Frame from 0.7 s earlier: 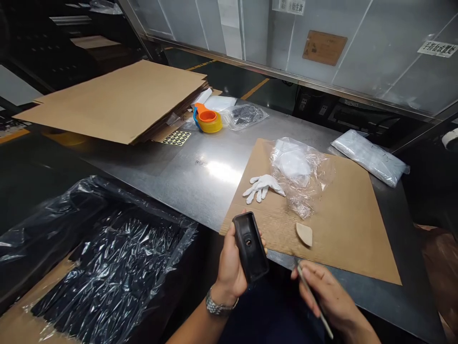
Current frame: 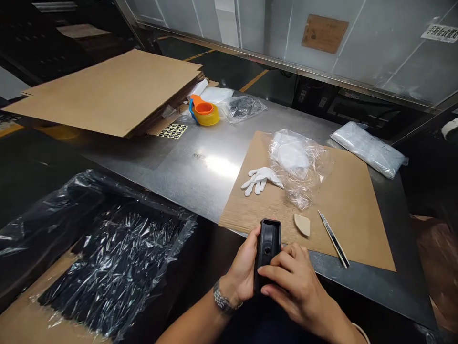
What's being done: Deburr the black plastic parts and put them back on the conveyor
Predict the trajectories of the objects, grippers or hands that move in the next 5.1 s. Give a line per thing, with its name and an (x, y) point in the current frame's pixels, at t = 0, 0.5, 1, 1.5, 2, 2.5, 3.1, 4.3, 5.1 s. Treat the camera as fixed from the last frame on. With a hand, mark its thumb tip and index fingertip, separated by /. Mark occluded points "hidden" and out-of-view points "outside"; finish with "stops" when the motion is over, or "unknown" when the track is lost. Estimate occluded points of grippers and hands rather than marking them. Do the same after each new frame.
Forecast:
black plastic housing: (268, 253) (273, 260) (272, 266) (271, 262) (271, 268) (273, 266) (276, 267) (272, 259) (267, 253)
left hand: (265, 226)/(283, 239) (276, 235)/(296, 246) (266, 233)/(285, 246) (264, 233)/(272, 225) (267, 235)/(288, 257) (269, 235)/(289, 261) (271, 238)/(291, 262) (264, 231)/(270, 220) (260, 228)/(281, 244)
right hand: (263, 291)/(257, 277) (267, 276)/(261, 271) (294, 232)/(286, 224) (280, 276)/(277, 265) (294, 232)/(287, 234) (287, 307)/(277, 302) (291, 316)/(284, 328) (276, 291)/(287, 306) (283, 287)/(281, 283)

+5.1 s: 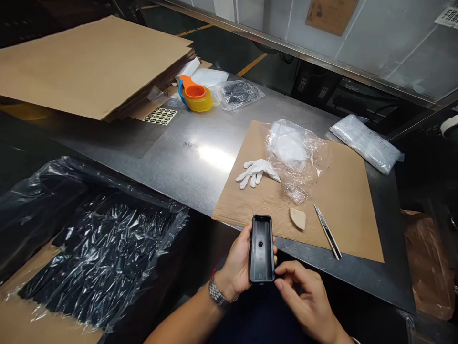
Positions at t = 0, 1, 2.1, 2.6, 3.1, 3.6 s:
black plastic housing: (262, 248) (264, 236) (271, 209) (271, 209) (271, 209) (268, 231)
small clear plastic bag: hidden hidden (293, 158) (300, 165) (263, 171) (235, 195)
left hand: (255, 223)/(276, 239) (258, 211)/(272, 219) (296, 159)/(298, 154) (292, 156)/(292, 164) (250, 172)/(256, 170) (241, 204)/(245, 206)
right hand: (278, 282)/(275, 278) (307, 226)/(301, 221) (292, 159)/(291, 158) (311, 158)/(308, 162) (284, 192)/(283, 190) (279, 235)/(273, 236)

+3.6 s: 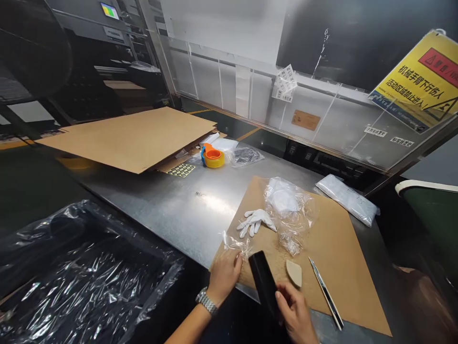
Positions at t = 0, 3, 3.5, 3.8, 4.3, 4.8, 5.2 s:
black plastic housing: hidden outside outside (332, 240) (259, 287) (259, 312) (261, 293)
beige wedge-shaped pad: (294, 273) (294, 273) (294, 273) (294, 273) (291, 272) (284, 295) (281, 289)

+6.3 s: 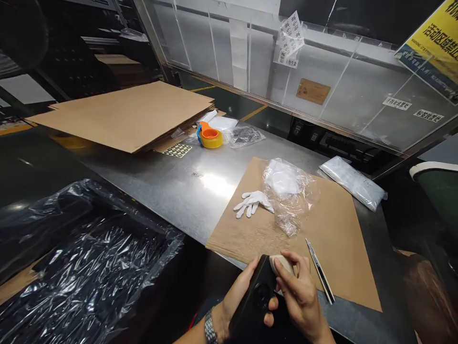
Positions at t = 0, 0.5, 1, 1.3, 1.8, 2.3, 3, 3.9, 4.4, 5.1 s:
black plastic housing: (255, 298) (256, 278) (254, 274) (247, 257) (256, 291) (257, 310) (255, 307) (239, 256) stops
utility knife: (320, 271) (320, 271) (320, 271) (320, 271) (320, 271) (320, 271) (320, 271) (284, 295) (252, 317) (249, 318)
beige wedge-shaped pad: (281, 267) (249, 320) (256, 312) (276, 279) (289, 244) stops
left hand: (261, 256)/(281, 283) (251, 246)/(267, 244) (251, 243)/(261, 257) (243, 240)/(250, 243) (258, 296)/(264, 275) (261, 323)/(275, 292) (265, 284)/(271, 279) (222, 235)/(245, 240) (222, 236)/(246, 242) (220, 240)/(232, 227)
right hand: (283, 281)/(271, 264) (253, 319)/(241, 305) (256, 325)/(249, 308) (281, 288)/(273, 276) (280, 262)/(275, 253) (277, 285)/(271, 280) (289, 260)/(287, 265) unknown

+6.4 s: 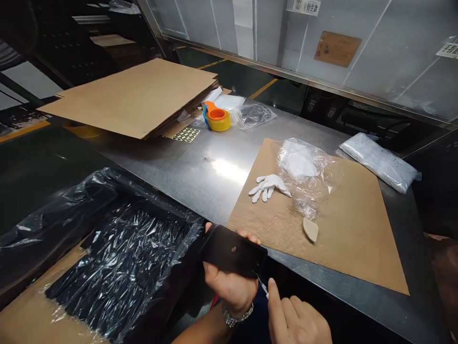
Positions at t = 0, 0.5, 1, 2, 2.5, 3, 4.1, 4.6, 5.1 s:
black plastic housing: (234, 252) (239, 246) (250, 248) (254, 249) (258, 249) (260, 249) (284, 284) (289, 291) (286, 280)
utility knife: (268, 294) (270, 288) (288, 280) (290, 284) (294, 286) (291, 288) (342, 242) stops
left hand: (210, 249)/(209, 220) (216, 240)/(220, 219) (235, 229)/(256, 229) (238, 230)/(260, 236) (246, 226)/(265, 231) (249, 229)/(265, 226) (290, 250)/(305, 269) (285, 256)/(305, 282) (280, 249)/(298, 270)
right hand: (275, 299)/(269, 282) (284, 297)/(274, 277) (294, 288)/(286, 268) (293, 289)/(288, 270) (298, 289)/(293, 284) (285, 284)/(284, 308) (278, 293)/(277, 272) (299, 265)/(296, 237) (294, 272)/(295, 242)

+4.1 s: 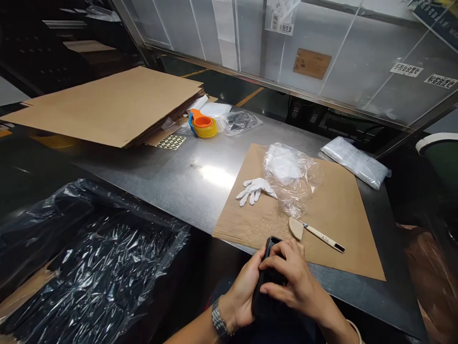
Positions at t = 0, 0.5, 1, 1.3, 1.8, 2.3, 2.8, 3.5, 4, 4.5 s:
black plastic housing: (267, 279) (273, 286) (270, 276) (272, 264) (286, 265) (287, 266) (295, 273) (294, 275) stops
left hand: (273, 247)/(286, 263) (269, 253)/(288, 276) (264, 247)/(281, 266) (274, 252)/(276, 235) (280, 276)/(278, 259) (284, 289)/(280, 252) (290, 295)/(296, 274) (291, 298)/(297, 274) (290, 297)/(294, 277) (287, 293)/(289, 280)
right hand: (261, 288)/(261, 269) (281, 261)/(280, 234) (278, 267)/(279, 240) (283, 275)/(282, 241) (299, 251)/(282, 246) (299, 252)/(284, 245) (298, 255)/(295, 241) (296, 258)/(294, 246) (295, 260)/(294, 245) (293, 263)/(294, 247)

